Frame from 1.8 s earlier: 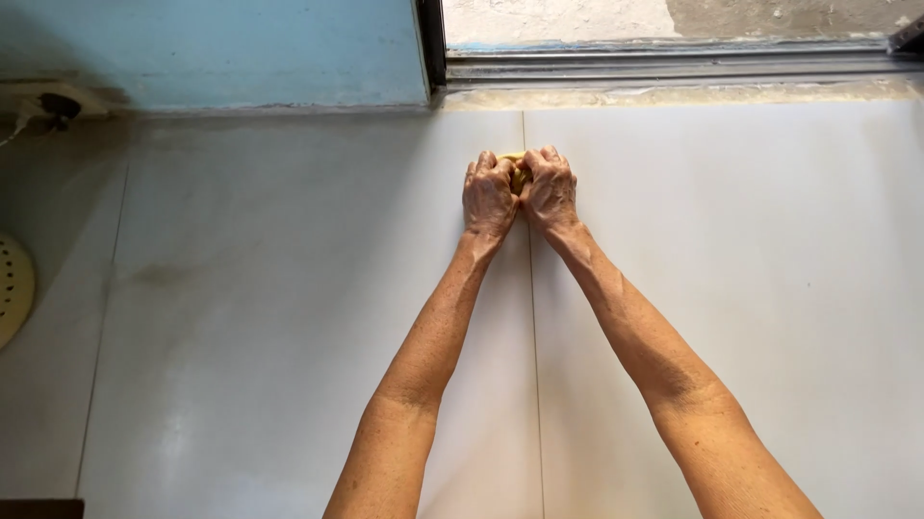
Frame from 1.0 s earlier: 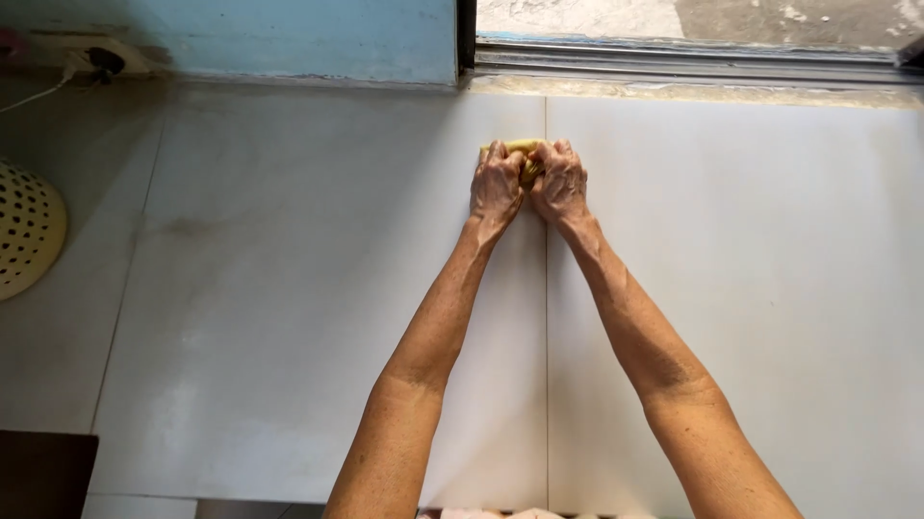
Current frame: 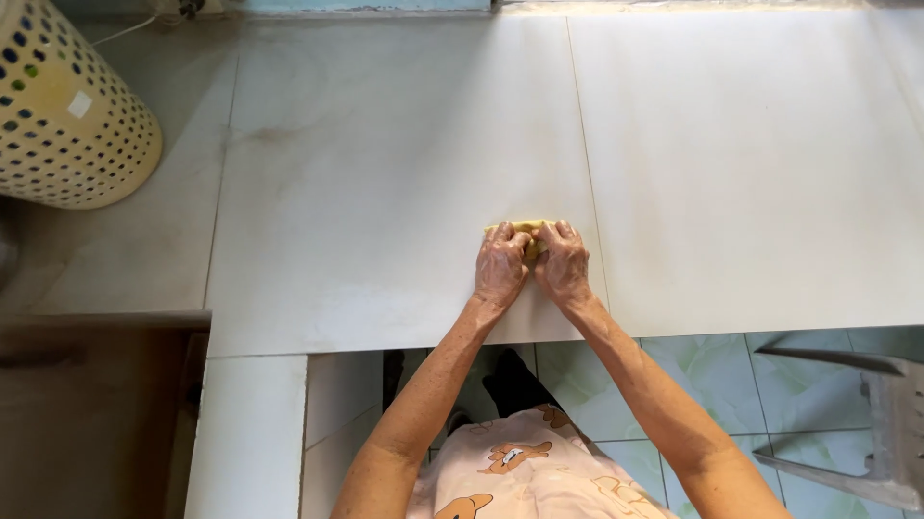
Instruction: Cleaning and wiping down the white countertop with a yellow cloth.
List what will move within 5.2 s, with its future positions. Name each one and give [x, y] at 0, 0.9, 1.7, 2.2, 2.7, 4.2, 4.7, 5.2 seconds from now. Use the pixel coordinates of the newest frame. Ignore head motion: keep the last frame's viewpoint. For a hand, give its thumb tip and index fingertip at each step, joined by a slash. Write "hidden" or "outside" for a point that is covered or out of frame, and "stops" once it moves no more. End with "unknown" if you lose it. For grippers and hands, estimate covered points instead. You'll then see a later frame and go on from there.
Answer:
yellow cloth: [530, 238] [515, 57] [493, 121] [489, 230] [473, 197] [454, 121] [452, 253] [457, 289]
left hand: [520, 251]/[527, 241] [510, 64]/[511, 48] [483, 139]/[490, 125] [472, 250]/[485, 238] [464, 214]/[470, 197] [448, 127]/[445, 120] [439, 271]/[449, 256] [411, 250]/[420, 247]
right hand: [546, 247]/[539, 234] [518, 48]/[523, 51] [513, 130]/[499, 118] [510, 249]/[496, 231] [481, 204]/[482, 198] [471, 126]/[467, 116] [468, 262]/[467, 250] [467, 274]/[471, 254]

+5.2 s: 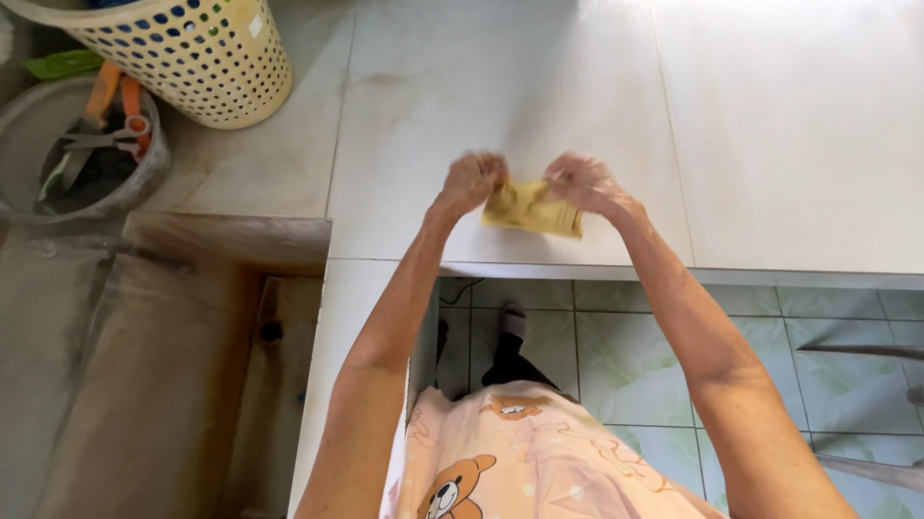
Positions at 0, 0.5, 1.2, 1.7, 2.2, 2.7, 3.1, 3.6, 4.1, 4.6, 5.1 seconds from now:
yellow cloth: [533, 209] [530, 200] [544, 142] outside outside [505, 8] [504, 40] [504, 116] [494, 202] [500, 230] [611, 226]
left hand: [494, 171]/[501, 171] [509, 240]/[513, 209] [515, 125]/[517, 115] [489, 8]/outside [500, 13]/outside [486, 16]/outside [489, 61]/[505, 40] [490, 136]/[509, 117] [480, 227]/[496, 207] [500, 265]/[499, 244] [614, 261]/[613, 243]
right hand: [547, 191]/[550, 177] [543, 228]/[540, 210] [550, 127]/[547, 125] [532, 11]/outside [521, 11]/outside [518, 9]/[517, 2] [516, 44]/[517, 37] [522, 126]/[521, 122] [516, 213]/[511, 204] [506, 243]/[501, 233] [615, 244]/[616, 235]

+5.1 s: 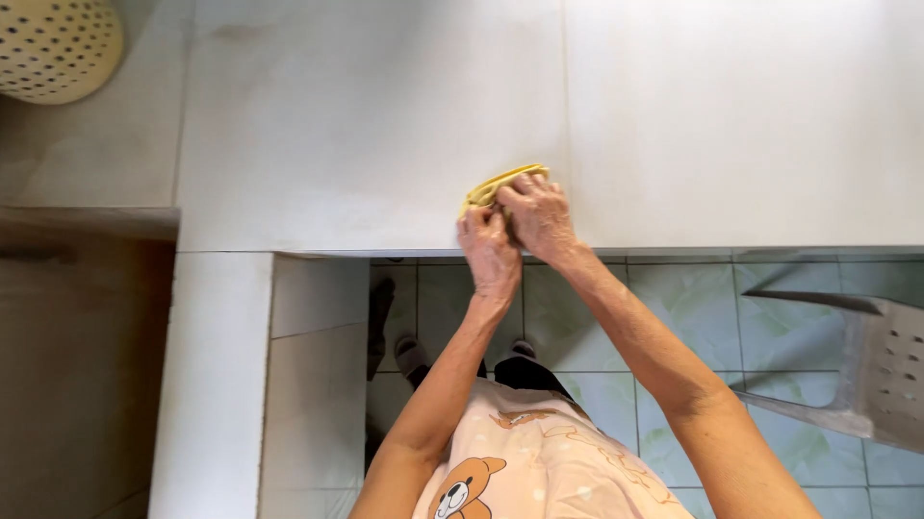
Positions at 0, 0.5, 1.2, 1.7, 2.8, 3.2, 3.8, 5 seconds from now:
yellow cloth: [500, 192] [650, 203] [518, 207] [546, 99] [531, 192] [526, 200] [504, 43] [477, 202]
left hand: [504, 227]/[502, 209] [637, 227]/[646, 213] [507, 233]/[516, 186] [531, 117]/[537, 96] [522, 216]/[529, 191] [517, 217]/[519, 201] [499, 62]/[501, 44] [461, 231]/[468, 199]
right hand: [506, 209]/[506, 201] [646, 224]/[649, 214] [526, 229]/[536, 184] [557, 101]/[556, 102] [546, 205]/[547, 200] [538, 206]/[537, 205] [508, 40]/[515, 42] [488, 213]/[488, 206]

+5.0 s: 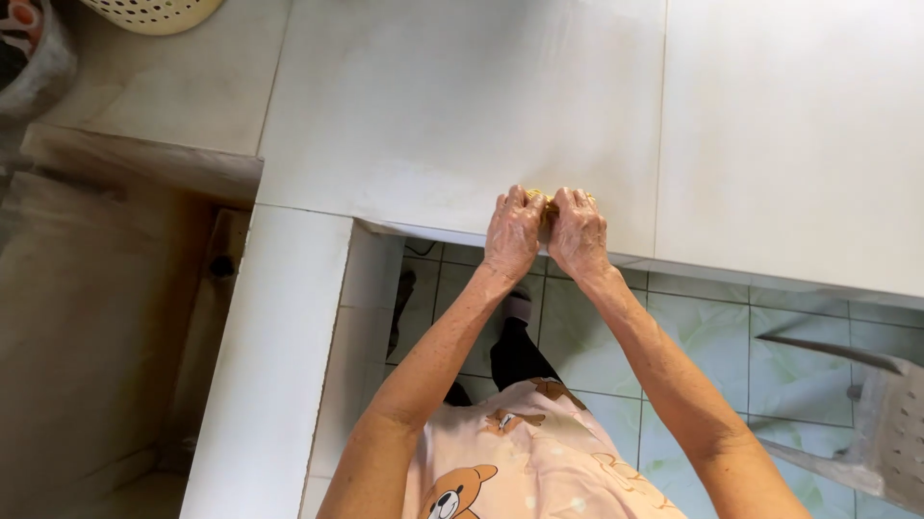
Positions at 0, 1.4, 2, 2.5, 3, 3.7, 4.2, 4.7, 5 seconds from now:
yellow cloth: [549, 203] [535, 139] [509, 220] [398, 194] [291, 177] [305, 11] outside outside outside
left hand: [527, 230]/[541, 199] [522, 162]/[533, 136] [497, 250]/[503, 219] [407, 230]/[389, 191] [299, 207]/[285, 177] [304, 32]/[300, 16] outside outside [312, 5]/outside
right hand: [557, 216]/[560, 209] [552, 159]/[552, 147] [528, 232]/[522, 224] [415, 199]/[412, 194] [318, 180]/[303, 171] [319, 24]/[310, 12] outside outside outside

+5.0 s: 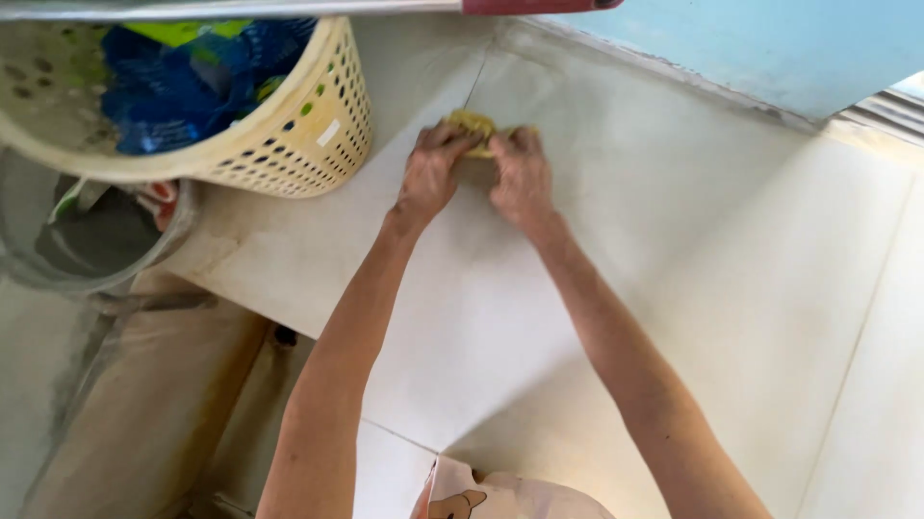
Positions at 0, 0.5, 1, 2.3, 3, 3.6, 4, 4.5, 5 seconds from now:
yellow cloth: [478, 134] [427, 391] [536, 344] [613, 42] [561, 211] [478, 358] [475, 410] [613, 464] [464, 452]
left hand: [448, 161]/[478, 135] [399, 411]/[425, 383] [519, 367]/[515, 316] [569, 56]/[589, 36] [520, 237]/[554, 207] [449, 394]/[476, 367] [461, 430]/[457, 406] [591, 489]/[606, 461] [462, 477]/[457, 458]
right hand: [505, 166]/[495, 149] [461, 407]/[450, 398] [544, 368]/[551, 320] [621, 57]/[616, 45] [570, 237]/[565, 224] [504, 371]/[491, 360] [491, 433]/[478, 422] [641, 477]/[630, 464] [485, 463]/[458, 454]

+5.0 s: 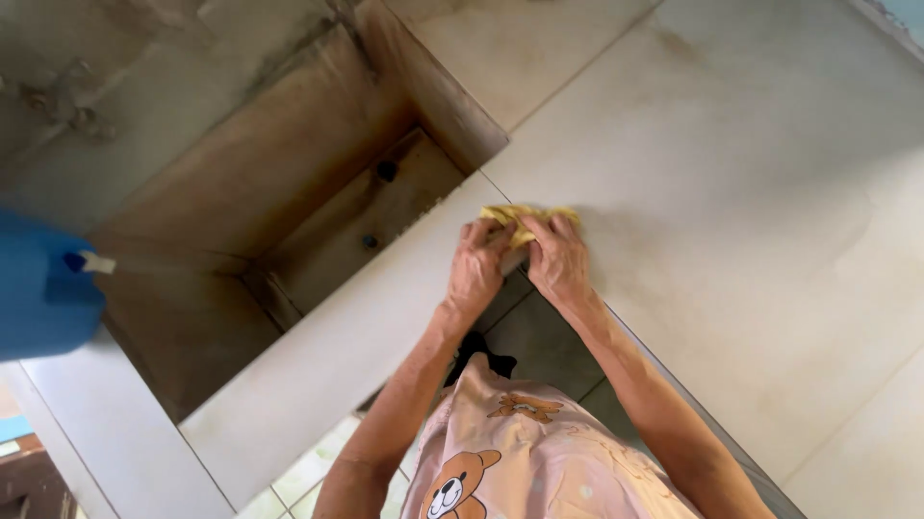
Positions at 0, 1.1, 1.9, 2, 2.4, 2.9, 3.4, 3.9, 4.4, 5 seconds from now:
yellow cloth: [521, 223] [472, 69] [454, 13] [452, 0] [445, 4] outside [595, 7] [489, 141] [471, 211] [513, 227]
left hand: [504, 252]/[513, 226] [449, 102]/[463, 74] [434, 61]/[445, 19] [431, 38]/[440, 6] [437, 37]/[441, 9] [606, 6]/outside [575, 28]/[596, 6] [473, 169]/[488, 149] [454, 241]/[472, 224] [510, 258]/[522, 243]
right hand: [532, 243]/[520, 214] [493, 92]/[479, 68] [465, 32]/[457, 10] [466, 18]/outside [461, 12]/outside outside [611, 38]/[608, 9] [516, 162]/[502, 147] [494, 234]/[484, 226] [543, 243]/[530, 235]

